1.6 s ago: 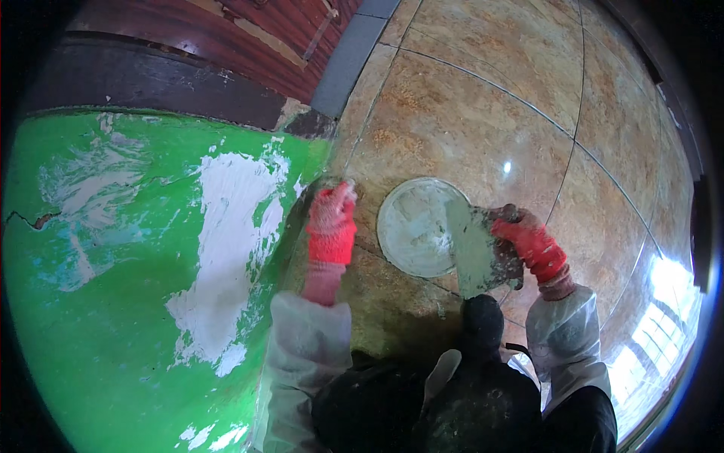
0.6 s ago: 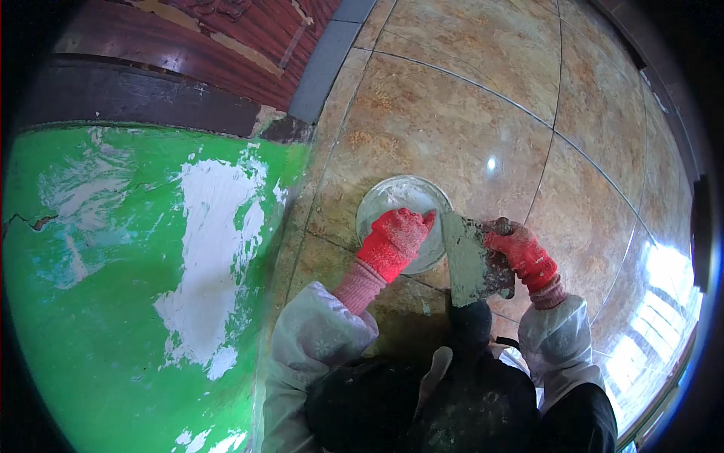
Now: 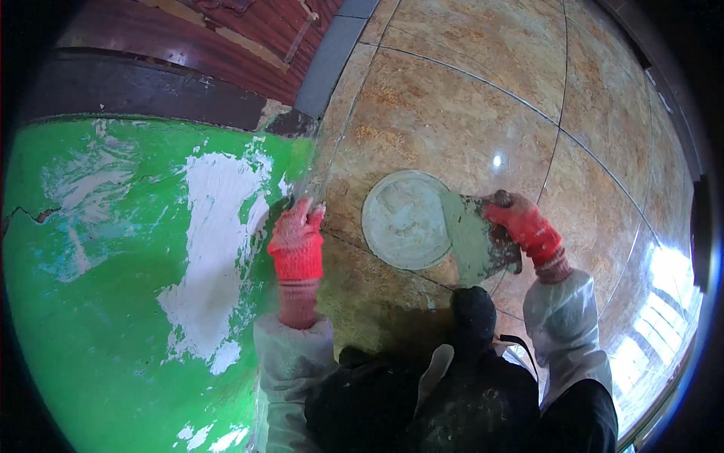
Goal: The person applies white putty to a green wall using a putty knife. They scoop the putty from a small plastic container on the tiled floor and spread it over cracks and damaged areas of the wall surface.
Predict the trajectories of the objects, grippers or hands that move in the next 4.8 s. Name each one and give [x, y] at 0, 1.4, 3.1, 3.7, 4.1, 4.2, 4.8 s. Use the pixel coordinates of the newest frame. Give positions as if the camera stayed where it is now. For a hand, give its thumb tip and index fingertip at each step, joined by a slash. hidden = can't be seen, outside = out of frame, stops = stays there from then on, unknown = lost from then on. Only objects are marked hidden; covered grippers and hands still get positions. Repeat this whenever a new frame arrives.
wide metal putty knife: [477, 236] [434, 270] [421, 273] [136, 287] [124, 280] [126, 267] [91, 236]
left hand: [321, 212]/[308, 191] [395, 246]/[380, 207] [390, 230]/[391, 215] [106, 197]/[72, 154] [89, 224]/[62, 167] [88, 232]/[57, 174] [71, 232]/[47, 189]
right hand: [482, 215]/[478, 215] [445, 244]/[446, 243] [436, 242]/[437, 245] [97, 257]/[113, 197] [96, 258]/[102, 204] [112, 254]/[114, 198] [112, 276]/[84, 214]

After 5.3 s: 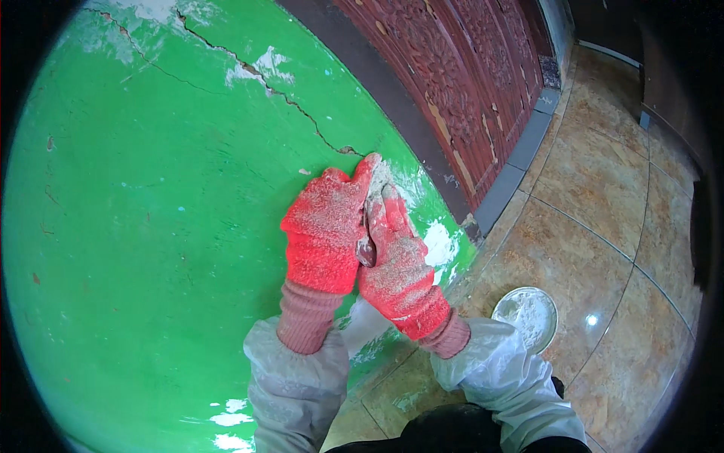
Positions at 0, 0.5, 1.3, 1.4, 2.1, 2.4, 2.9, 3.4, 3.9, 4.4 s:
wide metal putty knife: [371, 215] [419, 202] [417, 205] [422, 210] [408, 185] [438, 204] [428, 200] [428, 200] [429, 197] [424, 234]
left hand: [354, 206]/[365, 168] [342, 271]/[352, 254] [344, 313]/[325, 284] [347, 312]/[327, 282] [349, 321]/[325, 289] [368, 313]/[345, 281] [361, 320]/[347, 293] [367, 316]/[361, 289] [376, 307]/[356, 273] [362, 295]/[342, 266]
right hand: [361, 248]/[376, 201] [370, 241]/[372, 199] [382, 248]/[377, 213] [387, 252]/[381, 215] [396, 234]/[383, 187] [396, 238]/[389, 206] [392, 238]/[383, 199] [392, 237]/[383, 200] [393, 230]/[389, 204] [444, 210]/[433, 200]

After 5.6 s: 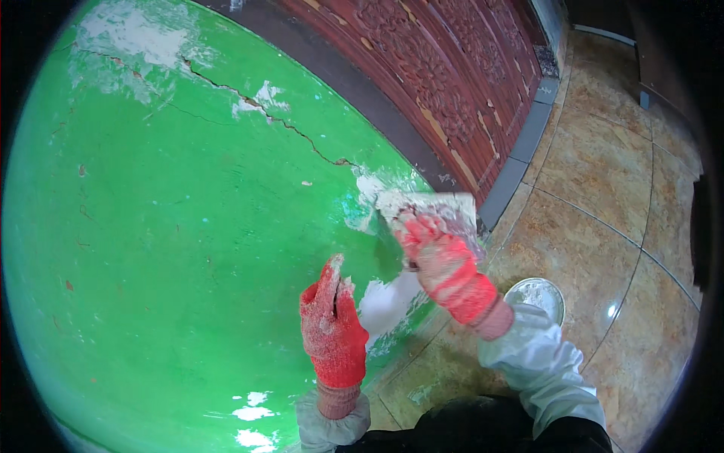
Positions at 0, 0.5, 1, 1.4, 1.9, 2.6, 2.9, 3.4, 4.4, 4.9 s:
wide metal putty knife: [432, 221] [448, 226] [446, 239] [440, 231] [429, 214] [390, 221] [384, 224] [379, 182] [576, 312] [574, 298]
left hand: [345, 292]/[337, 265] [353, 296]/[345, 268] [359, 295]/[350, 269] [359, 292]/[351, 267] [370, 295]/[363, 268] [365, 299]/[358, 273] [361, 303]/[355, 281] [348, 300]/[338, 276] [476, 335]/[477, 317] [499, 321]/[500, 307]
right hand: [407, 256]/[398, 226] [443, 258]/[425, 232] [446, 265]/[437, 237] [423, 255]/[404, 233] [442, 236]/[420, 208] [412, 250]/[388, 224] [411, 242]/[388, 220] [376, 223]/[367, 191] [583, 285]/[584, 289] [570, 274]/[573, 275]

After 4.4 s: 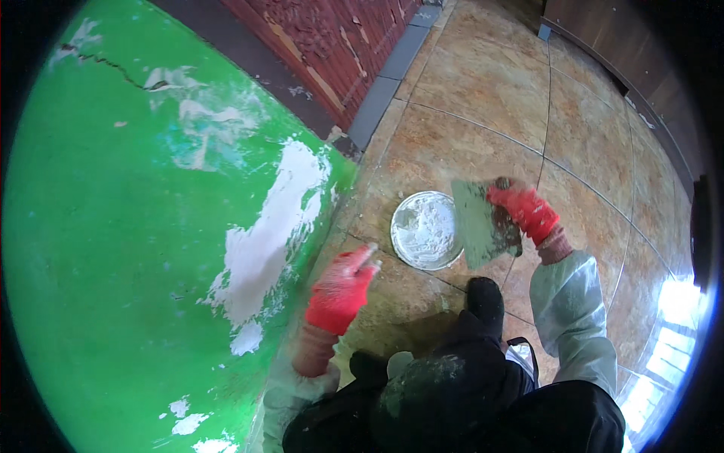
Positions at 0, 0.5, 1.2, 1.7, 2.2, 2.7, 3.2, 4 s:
wide metal putty knife: [483, 221] [476, 208] [483, 235] [459, 244] [415, 230] [211, 89] [210, 102] [225, 96]
round plastic putty container: [429, 230] [428, 225] [430, 214] stops
left hand: [372, 265]/[367, 245] [394, 245]/[391, 230] [402, 201]/[403, 200] [317, 188]/[312, 169] [154, 114]/[152, 84] [154, 109]/[155, 84] [154, 101]/[153, 84] [159, 225]/[135, 196]
right hand: [486, 191]/[487, 196] [466, 184]/[468, 185] [484, 208]/[486, 214] [465, 221]/[464, 222] [432, 207]/[429, 202] [220, 135]/[202, 83] [212, 153]/[205, 99] [190, 167]/[182, 106]

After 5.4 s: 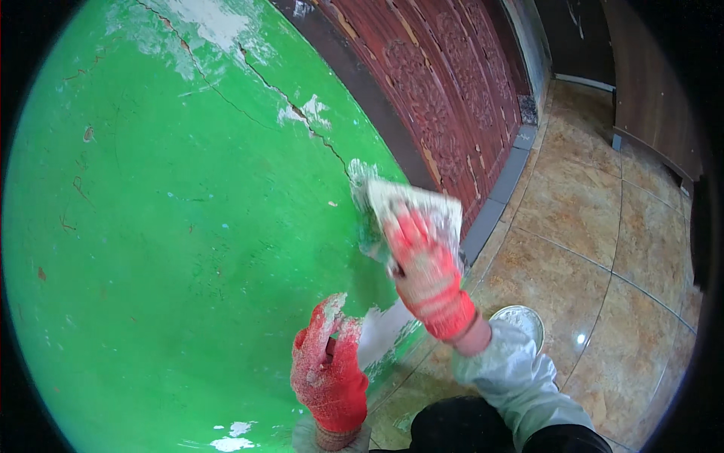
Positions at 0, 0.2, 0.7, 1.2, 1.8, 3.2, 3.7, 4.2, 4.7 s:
wide metal putty knife: [419, 217] [420, 229] [433, 250] [430, 223] [385, 178] [554, 337] [543, 341] [541, 341] [528, 341]
left hand: [349, 332]/[333, 305] [350, 330]/[338, 302] [362, 334]/[352, 305] [363, 335]/[347, 306] [340, 336]/[320, 310] [465, 348]/[467, 336] [492, 346]/[500, 320] [488, 353]/[489, 328] [483, 353]/[490, 330]
right hand: [390, 261]/[381, 218] [396, 260]/[381, 224] [405, 275]/[397, 239] [410, 261]/[398, 227] [358, 224]/[347, 190] [558, 315]/[557, 320] [542, 320]/[542, 323] [538, 320]/[539, 318] [526, 323]/[529, 322]

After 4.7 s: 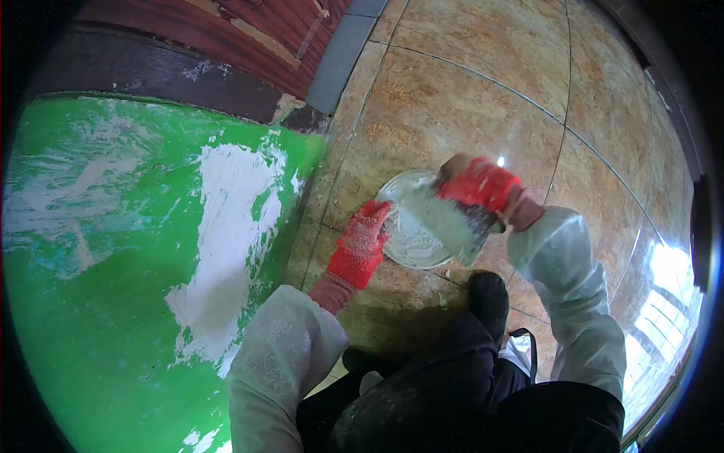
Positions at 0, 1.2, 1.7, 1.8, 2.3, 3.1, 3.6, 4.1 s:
wide metal putty knife: [450, 221] [481, 249] [446, 246] [439, 250] [497, 235] [485, 277] [496, 248] [471, 242]
round plastic putty container: [420, 220] [427, 206] [431, 207] [431, 209] [431, 215] stops
left hand: [387, 238]/[388, 206] [392, 217]/[382, 181] [392, 207]/[388, 172] [393, 208]/[388, 174] [395, 239]/[384, 202] stops
right hand: [442, 196]/[446, 189] [490, 220]/[494, 218] [451, 219]/[457, 212] [450, 219]/[455, 212] [493, 207]/[496, 204] [479, 254]/[484, 246] [495, 224]/[496, 223] [477, 217]/[480, 209]

